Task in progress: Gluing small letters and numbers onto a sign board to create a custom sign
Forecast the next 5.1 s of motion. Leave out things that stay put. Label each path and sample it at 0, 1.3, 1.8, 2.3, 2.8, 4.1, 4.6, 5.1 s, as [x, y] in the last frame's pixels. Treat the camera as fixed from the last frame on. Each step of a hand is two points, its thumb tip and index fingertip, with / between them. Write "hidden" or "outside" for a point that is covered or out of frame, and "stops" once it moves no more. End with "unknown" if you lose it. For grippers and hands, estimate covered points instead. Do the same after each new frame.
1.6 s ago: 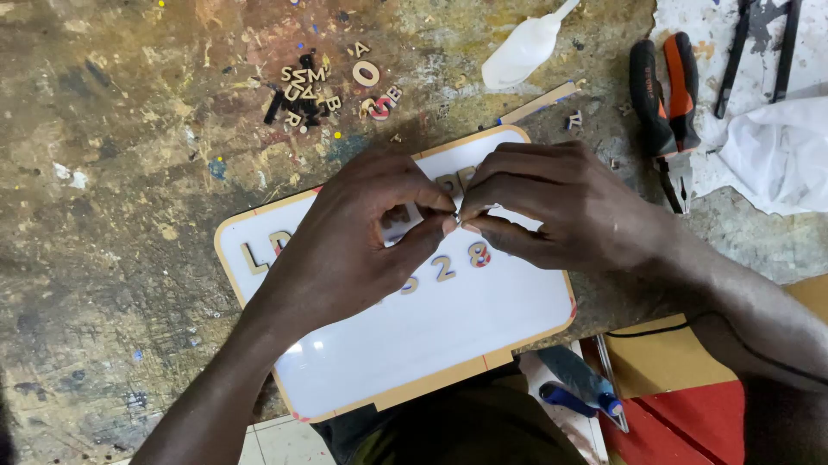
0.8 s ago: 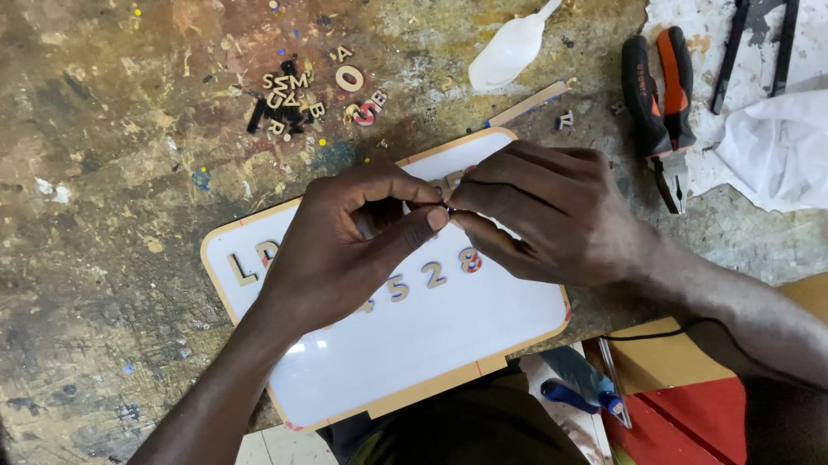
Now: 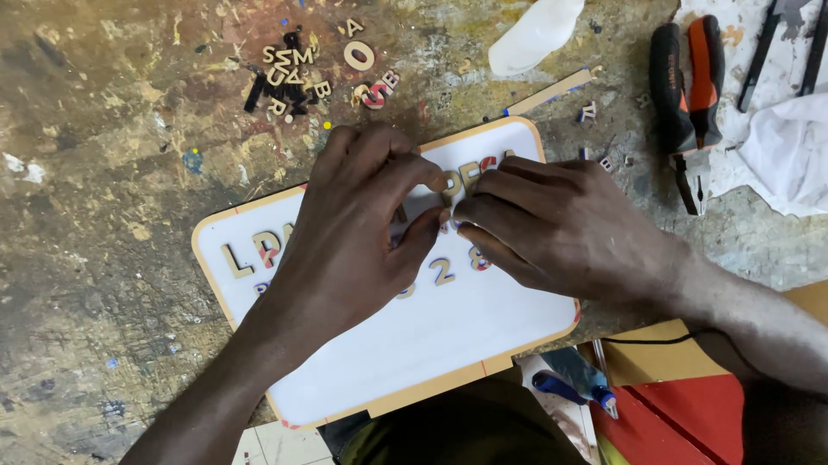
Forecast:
right hand: [457, 224]/[465, 213] [458, 226]/[463, 215] [474, 212]/[470, 207] [460, 217]/[475, 216] [460, 219]/[474, 215] [467, 218]/[478, 214] [494, 221]/[474, 227] [485, 248]/[484, 232]

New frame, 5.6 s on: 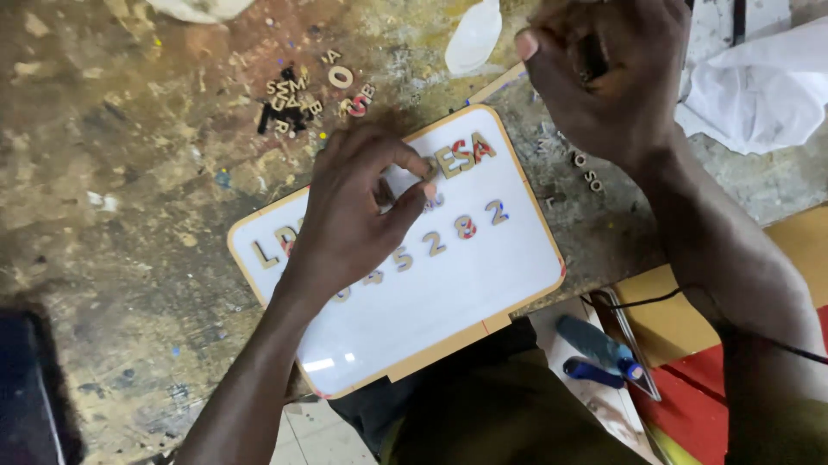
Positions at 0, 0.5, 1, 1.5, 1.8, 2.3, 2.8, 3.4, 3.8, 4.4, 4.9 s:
small wooden letter M: hidden hidden hidden hidden hidden hidden hidden [456, 151] [439, 163] [441, 159] [443, 167]
left hand: [426, 186]/[419, 180] [312, 122]/[316, 110] [352, 132]/[359, 119] [314, 106]/[310, 92] [311, 104]/[308, 91] [369, 136]/[366, 127] [381, 146]/[381, 137] [450, 188]/[447, 163] [437, 172]/[436, 161] [437, 166]/[435, 160] [440, 174]/[446, 163]
right hand: [523, 26]/[543, 47] [526, 40]/outside [546, 46]/outside outside outside/[615, 18] [505, 92]/[549, 80] [549, 147]/[552, 141] [453, 158]/[455, 141] [450, 164]/[440, 132] [450, 154]/[436, 142] [454, 163]/[442, 153]

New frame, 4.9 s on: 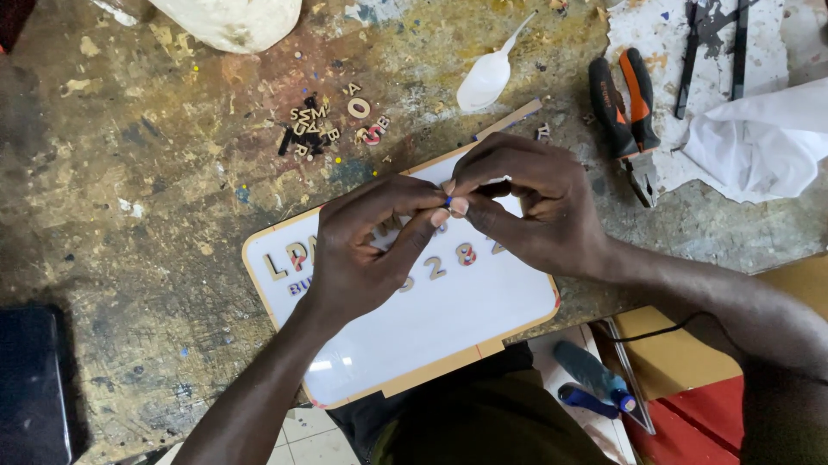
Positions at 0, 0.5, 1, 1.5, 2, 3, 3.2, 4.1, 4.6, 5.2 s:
small wooden letter M: [448, 201] [448, 207] [446, 217] [446, 216] [447, 218] [451, 220] [451, 214] [452, 221] [453, 219] [460, 217]
left hand: [444, 208]/[450, 199] [443, 211]/[447, 212] [431, 219]/[441, 220] [430, 216]/[438, 215] [431, 219]/[443, 219] [435, 218]/[446, 221] [433, 213]/[442, 217] [441, 222]/[450, 222] [446, 225]/[450, 223] [450, 225]/[457, 220]
right hand: [458, 198]/[448, 189] [453, 210]/[449, 200] [453, 215]/[446, 204] [452, 217]/[450, 210] [449, 215]/[453, 211] [456, 215]/[452, 211] [456, 208]/[452, 205] [459, 221]/[455, 213] [465, 216]/[454, 211] [467, 210]/[461, 208]

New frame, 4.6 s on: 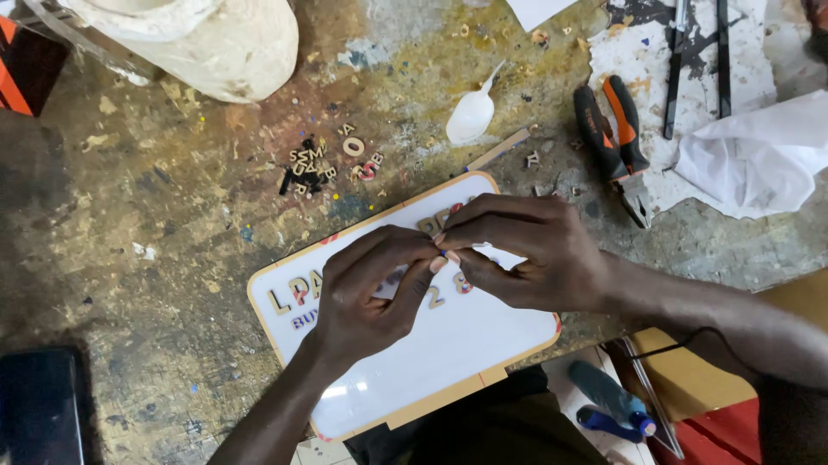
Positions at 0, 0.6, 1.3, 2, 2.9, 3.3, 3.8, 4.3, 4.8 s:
left hand: [436, 258]/[440, 256] [440, 257]/[446, 252] [435, 248]/[433, 234] [434, 256]/[437, 235] [428, 259]/[441, 243] [425, 265]/[436, 244] [423, 259]/[427, 232] [432, 257]/[431, 235] [431, 258]/[438, 234]

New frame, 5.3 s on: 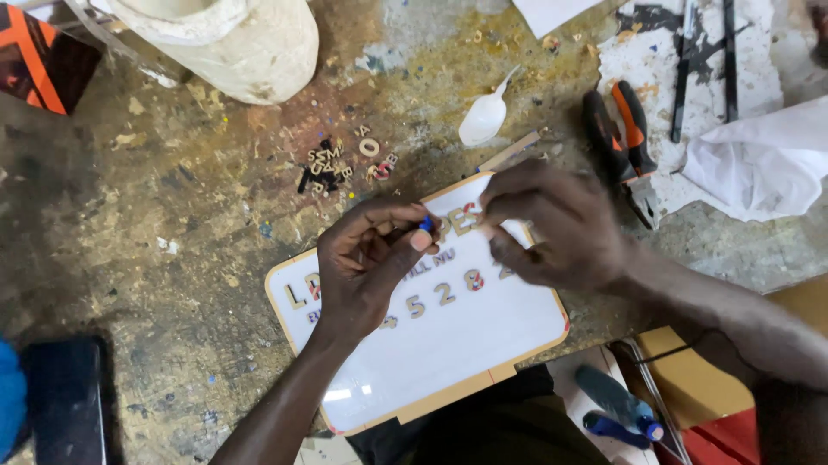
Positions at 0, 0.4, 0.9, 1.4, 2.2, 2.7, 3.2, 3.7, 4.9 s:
small wooden letter M: [426, 225] [443, 226] [441, 225] [451, 221] [449, 228] [447, 232] [435, 239] stops
white plastic glue bottle: [483, 119] [483, 119] [483, 119] [483, 119] [483, 119] [505, 122] [526, 161] [516, 163] [516, 161]
left hand: [422, 237]/[422, 212] [437, 236]/[429, 224] [432, 230]/[429, 216] [434, 233]/[437, 221] [440, 237]/[440, 227] [435, 234]/[438, 230] [424, 242]/[429, 232] stops
right hand: [485, 225]/[481, 227] [592, 78]/[557, 63] [457, 219]/[442, 215] [463, 219]/[452, 214] [506, 138]/[512, 62] [505, 134]/[495, 98] [510, 167]/[515, 156] [499, 171]/[509, 169] [499, 167]/[514, 168]

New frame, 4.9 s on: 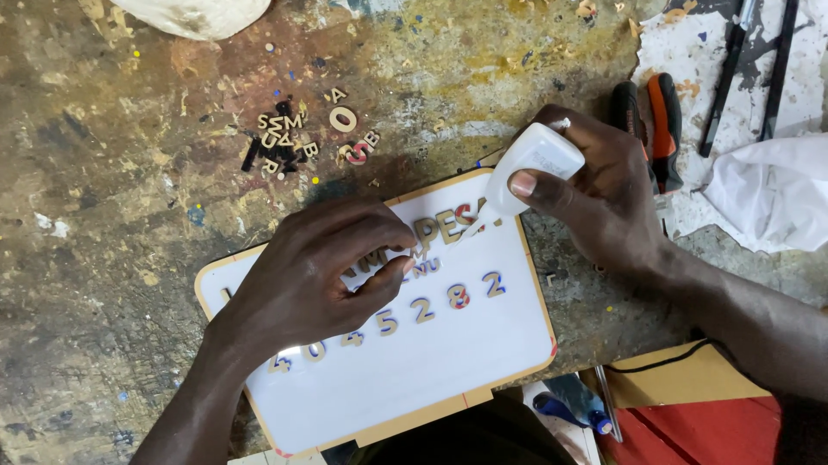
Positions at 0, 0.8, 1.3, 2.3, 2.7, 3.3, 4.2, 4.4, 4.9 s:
small wooden letter M: [418, 256] [416, 254] [418, 253] [436, 261] [444, 265] [443, 256] [447, 266] stops
white plastic glue bottle: [533, 169] [538, 164] [539, 168] [538, 130] [509, 128] [504, 122] stops
left hand: [403, 255]/[411, 247] [406, 255]/[412, 249] [407, 255]/[413, 248] [422, 266]/[423, 262] [433, 269]/[433, 267] [428, 258]/[428, 257] [435, 269]/[433, 265] [438, 272]/[434, 266] [417, 251]/[424, 240]
right hand: [511, 175]/[525, 174] [517, 170]/[530, 167] [517, 173]/[529, 173] [504, 163]/[530, 106] [504, 147]/[505, 96] [469, 263]/[467, 252] [456, 272]/[452, 256] [456, 269]/[453, 258] [455, 265]/[454, 254]

